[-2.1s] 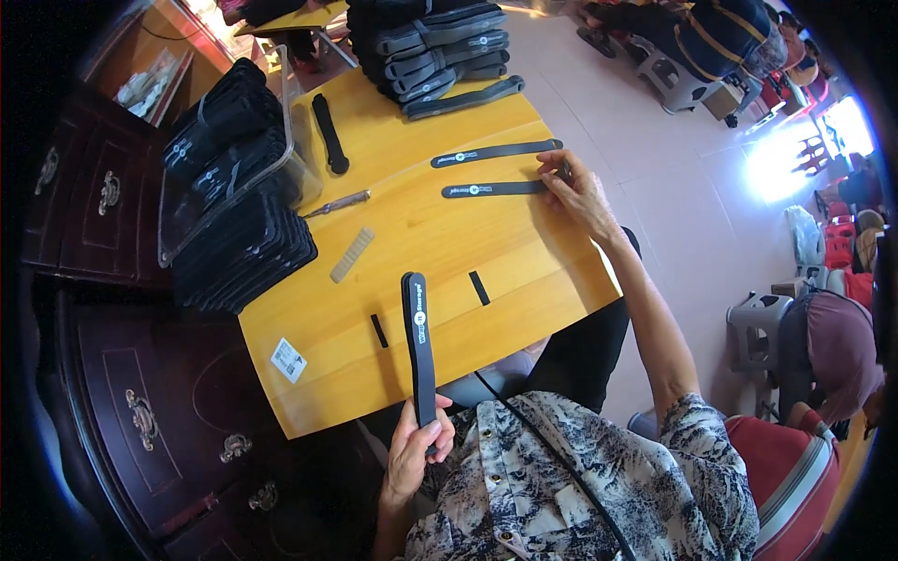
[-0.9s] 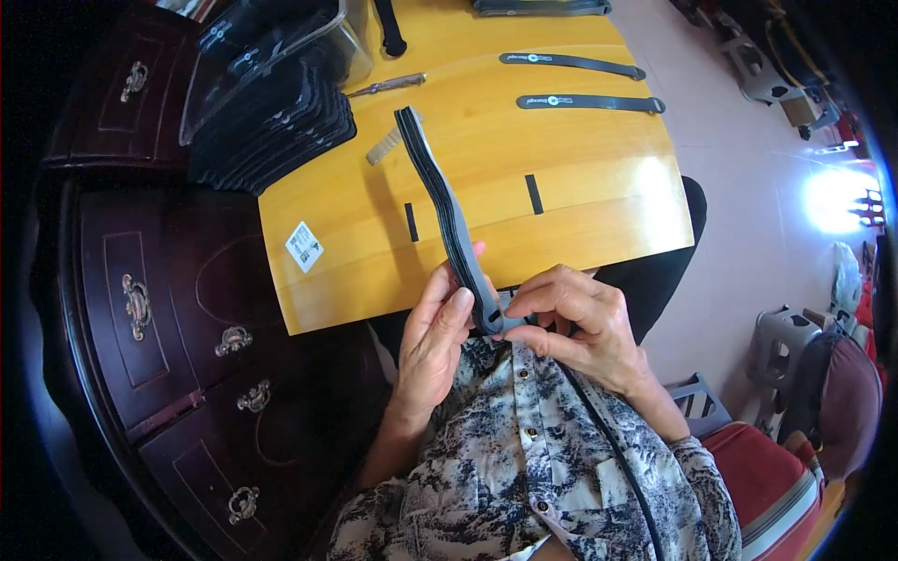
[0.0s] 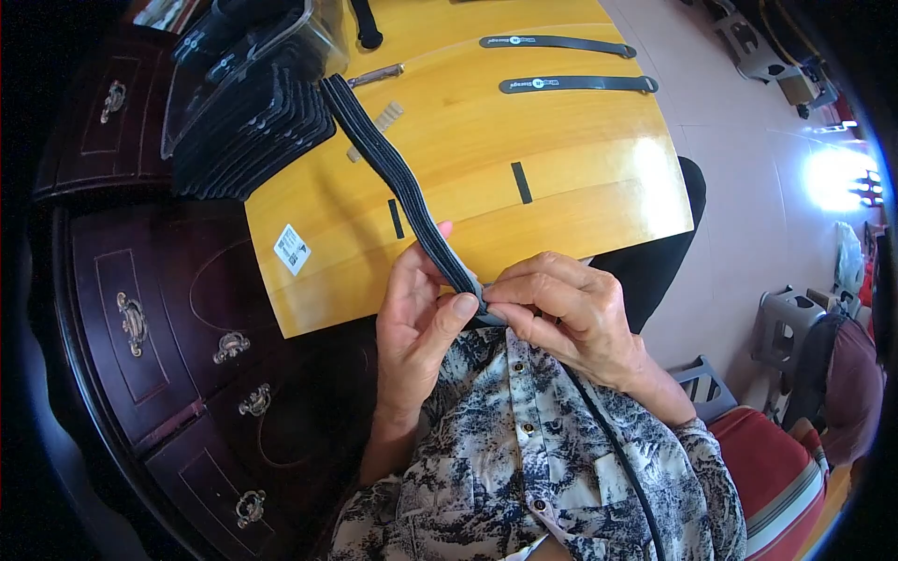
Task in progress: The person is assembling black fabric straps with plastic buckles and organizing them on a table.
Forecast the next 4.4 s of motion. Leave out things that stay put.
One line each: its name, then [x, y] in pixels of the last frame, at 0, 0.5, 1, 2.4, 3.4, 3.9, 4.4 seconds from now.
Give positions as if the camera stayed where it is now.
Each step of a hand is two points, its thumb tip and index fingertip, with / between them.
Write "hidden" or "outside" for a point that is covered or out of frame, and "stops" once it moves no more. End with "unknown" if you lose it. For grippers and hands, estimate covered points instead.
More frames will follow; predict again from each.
stack of black fabric straps: [410, 199] [410, 187] [421, 189] [386, 209] [372, 212] [469, 202] [428, 201]
black strap with buckle: hidden hidden hidden hidden [385, 210] [492, 223] [438, 199]
left hand: [473, 296]/[440, 226] [477, 286]/[442, 223] [478, 295]/[451, 228] [485, 301]/[453, 240] [452, 292]/[447, 249] [499, 327]/[504, 289] [439, 276]/[466, 273]
right hand: [503, 316]/[502, 297] [502, 300]/[507, 287] [496, 303]/[506, 298] [490, 285]/[500, 281] [467, 311]/[453, 257] [511, 204]/[492, 214] [437, 176]/[428, 181]

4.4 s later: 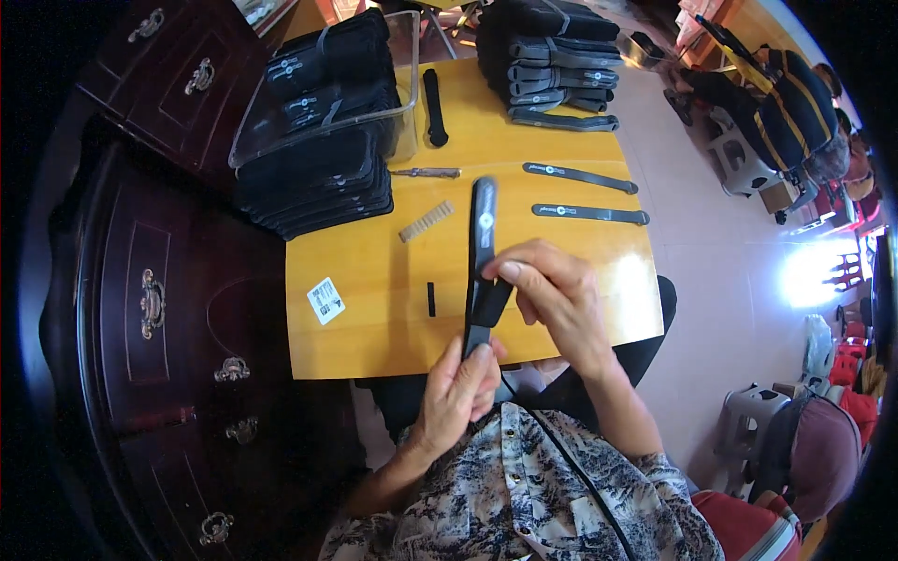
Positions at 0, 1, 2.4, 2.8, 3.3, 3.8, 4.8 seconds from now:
stack of black fabric straps: [478, 288] [432, 364] [456, 347] [451, 314] [493, 280] [481, 263] [473, 250]
black strap with buckle: [488, 288] [530, 104] [567, 146] stops
left hand: [478, 345]/[495, 347] [433, 426]/[440, 427] [452, 403]/[457, 403] [453, 377]/[481, 370] [512, 347]/[520, 332] [526, 339]/[513, 322] [516, 329]/[496, 324]
right hand: [502, 272]/[490, 274] [571, 64]/[573, 65] [614, 144]/[612, 124] [579, 295]/[573, 283] [535, 396]/[538, 375] [540, 373]/[543, 360] [527, 359]/[530, 353]

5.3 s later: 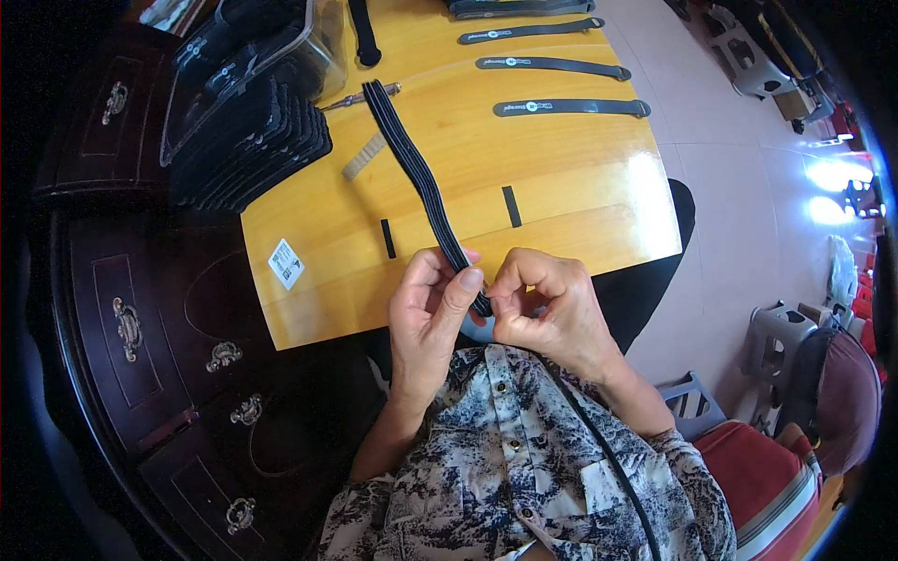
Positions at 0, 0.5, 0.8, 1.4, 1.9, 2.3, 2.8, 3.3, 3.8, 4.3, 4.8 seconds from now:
stack of black fabric straps: [428, 196] [421, 213] [400, 212] [411, 224] [385, 238] [395, 230] [393, 231] [415, 224] [398, 227] [454, 245] [435, 222]
black strap with buckle: hidden hidden hidden hidden hidden hidden hidden hidden [405, 227] [461, 256] [431, 215]
left hand: [477, 272]/[464, 257] [483, 323]/[477, 269] [475, 317]/[463, 260] [463, 330]/[464, 262] [480, 350]/[447, 280] [482, 351]/[455, 287] [482, 338]/[450, 282] [484, 333]/[464, 282] [468, 321]/[456, 275] [495, 356]/[495, 316] [443, 300]/[469, 297]
right hand: [497, 308]/[510, 306] [496, 328]/[508, 326] [497, 320]/[496, 313] [490, 331]/[490, 312] [500, 340]/[498, 323] [501, 346]/[500, 332] [495, 338]/[500, 322] [499, 323]/[500, 316] [483, 333]/[482, 307] [504, 264]/[510, 253] [461, 358]/[442, 285]

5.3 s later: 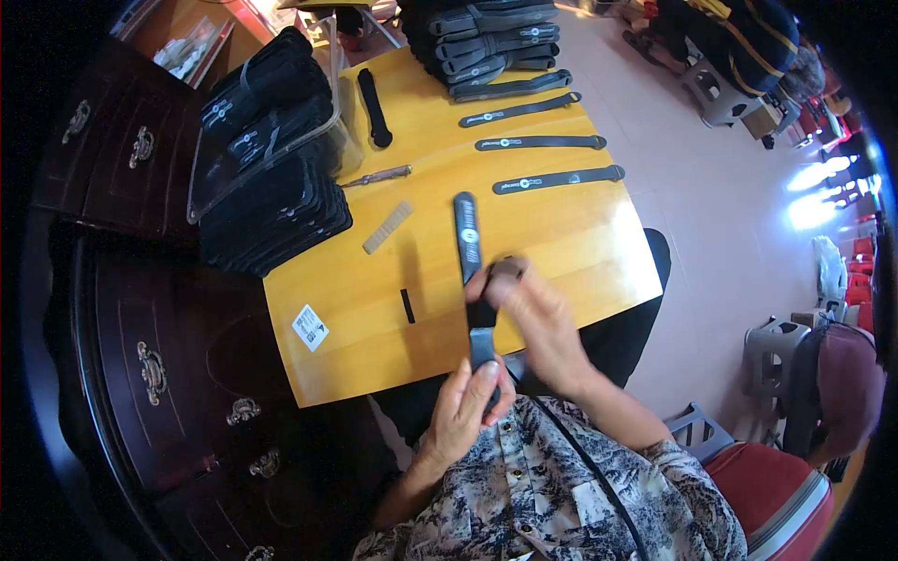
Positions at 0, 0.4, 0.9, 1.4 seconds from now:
stack of black fabric straps: [474, 292] [494, 340] [406, 243] [366, 179]
black strap with buckle: [477, 285] [590, 135] [701, 295] [693, 347]
left hand: [487, 366]/[504, 375] [479, 413]/[481, 412] [405, 293]/[423, 294] [360, 209]/[363, 210]
right hand: [493, 288]/[473, 291] [656, 75]/[636, 70] [734, 234]/[710, 244] [718, 309]/[698, 323]

